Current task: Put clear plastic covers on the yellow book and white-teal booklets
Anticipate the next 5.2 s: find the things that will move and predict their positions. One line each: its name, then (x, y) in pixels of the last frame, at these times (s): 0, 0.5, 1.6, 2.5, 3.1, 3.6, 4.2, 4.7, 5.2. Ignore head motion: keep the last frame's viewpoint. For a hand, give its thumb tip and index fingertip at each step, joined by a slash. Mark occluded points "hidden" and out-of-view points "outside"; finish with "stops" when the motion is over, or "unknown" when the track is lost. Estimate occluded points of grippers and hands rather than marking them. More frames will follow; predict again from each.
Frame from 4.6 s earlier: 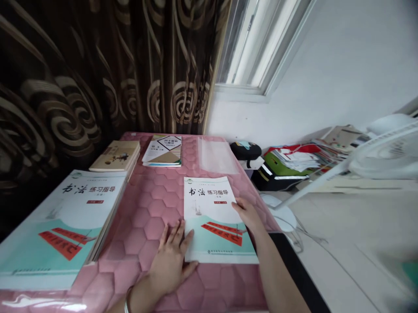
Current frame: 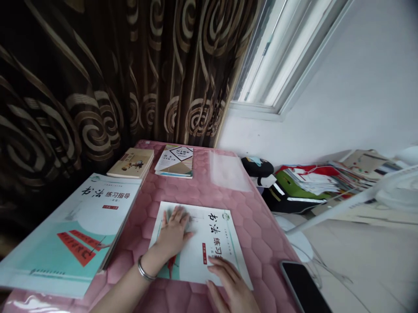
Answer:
left hand: (191, 231)/(190, 214) (190, 232)/(188, 213) (182, 256)/(182, 261) (171, 241)/(163, 238) (164, 203)/(164, 201) (172, 179)/(169, 179) (168, 186)/(166, 177) (165, 198)/(165, 188) (163, 192)/(166, 188)
right hand: (207, 285)/(201, 268) (207, 285)/(198, 257) (211, 265)/(207, 276) (211, 245)/(215, 252) (177, 215)/(176, 203) (177, 213)/(179, 200) (176, 216)/(175, 203) (172, 224)/(168, 211) (166, 219)/(164, 208)

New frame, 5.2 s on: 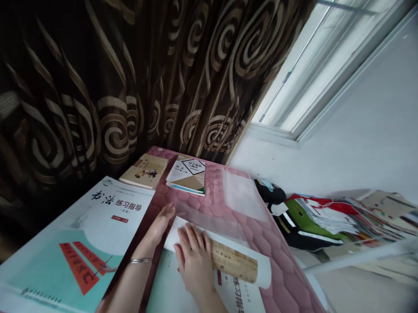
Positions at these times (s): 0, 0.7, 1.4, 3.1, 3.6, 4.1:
clear plastic book cover: (212, 224) (214, 225) (215, 226) (212, 205) stops
left hand: (177, 209)/(178, 203) (182, 222)/(182, 206) (185, 224)/(184, 208) (181, 213)/(179, 208) stops
right hand: (178, 243)/(177, 229) (181, 246)/(179, 235) (189, 241)/(184, 229) unknown

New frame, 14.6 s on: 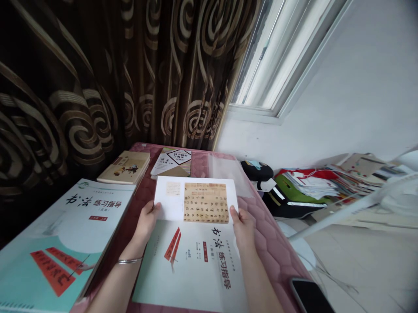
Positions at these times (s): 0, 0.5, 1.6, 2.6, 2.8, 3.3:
left hand: (163, 203)/(159, 209) (162, 202)/(160, 208) (161, 202)/(155, 194) (180, 230)/(187, 222) (209, 287)/(216, 278) (199, 300)/(206, 282)
right hand: (231, 206)/(229, 214) (232, 206)/(230, 216) (229, 196)/(228, 202) (221, 198)/(220, 192) (220, 198)/(218, 195) (222, 199)/(218, 196)

